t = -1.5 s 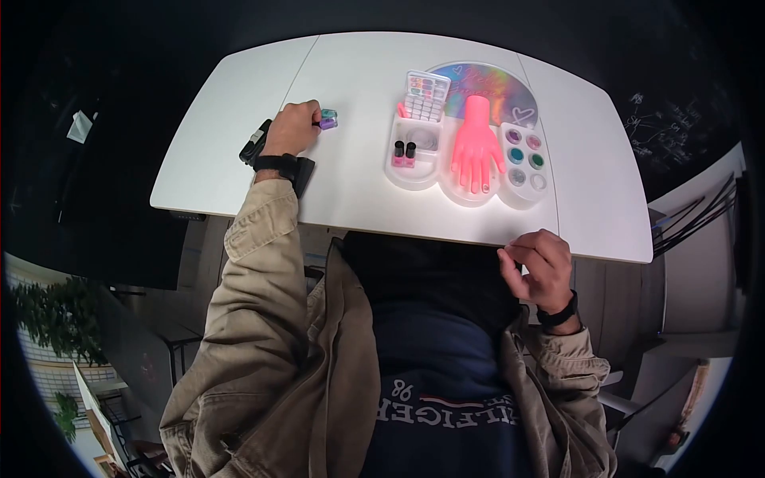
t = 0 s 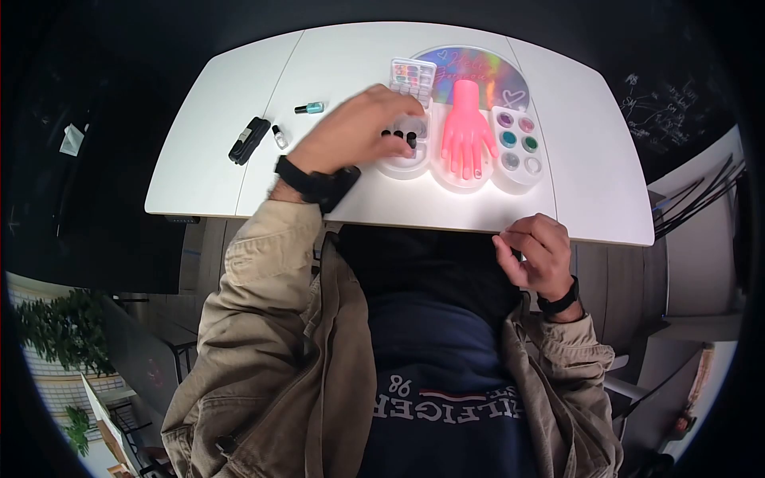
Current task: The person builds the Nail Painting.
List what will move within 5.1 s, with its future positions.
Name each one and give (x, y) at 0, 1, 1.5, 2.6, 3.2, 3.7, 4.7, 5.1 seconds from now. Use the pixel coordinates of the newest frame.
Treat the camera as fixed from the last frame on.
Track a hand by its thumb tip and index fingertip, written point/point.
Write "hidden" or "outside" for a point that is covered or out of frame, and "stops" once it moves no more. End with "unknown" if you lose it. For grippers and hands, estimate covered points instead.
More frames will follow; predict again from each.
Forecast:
teal nail polish bottle: (311, 108) (317, 107) (373, 82) (422, 145) stops
left hand: (404, 137)/(414, 108) (311, 113)/(310, 102) (371, 83)/(371, 54) (420, 141)/(443, 110) (271, 113)/(261, 105) (287, 120)/(276, 117) (405, 147)/(393, 138) (405, 149)/(389, 141)

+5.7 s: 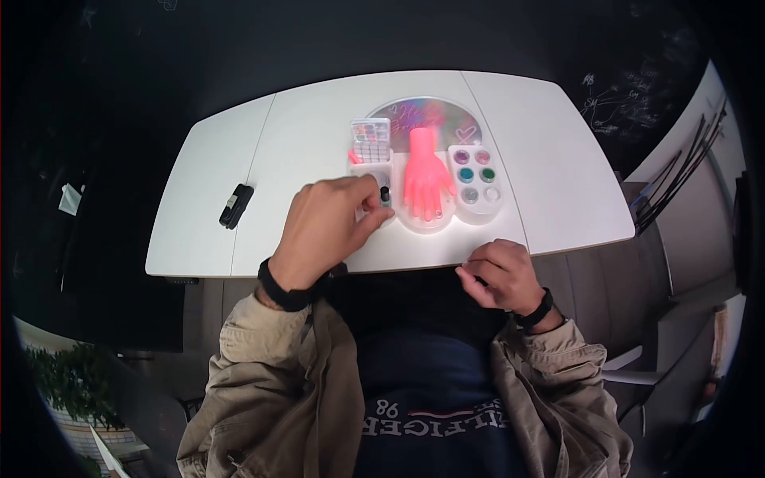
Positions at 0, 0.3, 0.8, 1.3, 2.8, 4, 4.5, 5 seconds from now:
left hand: (388, 214)/(368, 210) (417, 309)/(405, 297) (413, 327)/(400, 319) (411, 319)/(398, 313) stops
right hand: (462, 271)/(471, 273) (455, 279)/(464, 280) (445, 304)/(453, 305) (433, 308)/(454, 313) stops

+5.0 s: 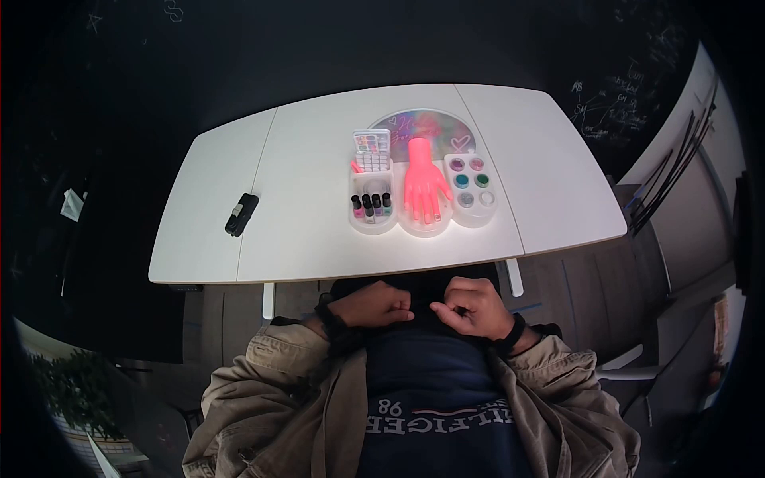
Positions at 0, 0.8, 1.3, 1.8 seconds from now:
left hand: (413, 319)/(400, 313) (414, 319)/(399, 314) (414, 319)/(399, 314) (407, 294)/(401, 291)

